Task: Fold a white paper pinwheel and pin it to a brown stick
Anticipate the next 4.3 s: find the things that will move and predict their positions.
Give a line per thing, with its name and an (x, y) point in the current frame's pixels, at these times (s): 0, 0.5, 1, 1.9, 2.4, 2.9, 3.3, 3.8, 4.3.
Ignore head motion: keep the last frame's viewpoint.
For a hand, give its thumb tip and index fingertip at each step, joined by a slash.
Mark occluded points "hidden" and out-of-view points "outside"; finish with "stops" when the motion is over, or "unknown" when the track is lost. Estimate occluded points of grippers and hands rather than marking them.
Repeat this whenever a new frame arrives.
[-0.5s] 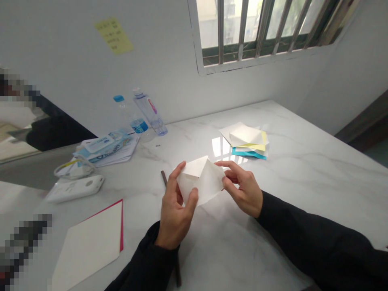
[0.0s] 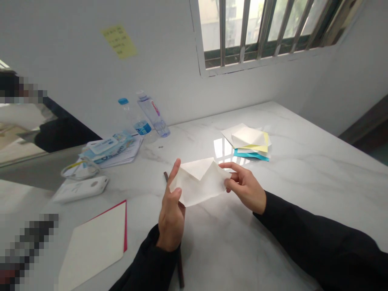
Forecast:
creased white paper square: (200, 182) (212, 187) (212, 195) (208, 166) (203, 176) (205, 188) (205, 187) (208, 172) (211, 188)
right hand: (226, 184)/(217, 169) (229, 175)/(220, 157) (220, 175)/(219, 180) (227, 165)/(226, 165) (216, 189)/(212, 178) (214, 207)/(209, 188) (216, 201)/(212, 187) (222, 176)/(221, 169) (219, 186)/(216, 166)

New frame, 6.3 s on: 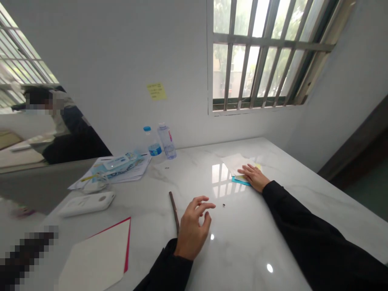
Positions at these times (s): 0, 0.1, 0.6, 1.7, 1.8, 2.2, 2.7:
left hand: (205, 213)/(216, 209) (206, 214)/(216, 210) (212, 223)/(223, 219) (188, 227)/(195, 216) (162, 243)/(166, 227) (113, 277)/(103, 260) (83, 290)/(84, 265)
right hand: (244, 176)/(238, 171) (242, 178)/(238, 171) (239, 178)/(237, 169) (224, 214)/(222, 206) (225, 213)/(223, 208) (224, 206)/(224, 207) (225, 206)/(225, 208)

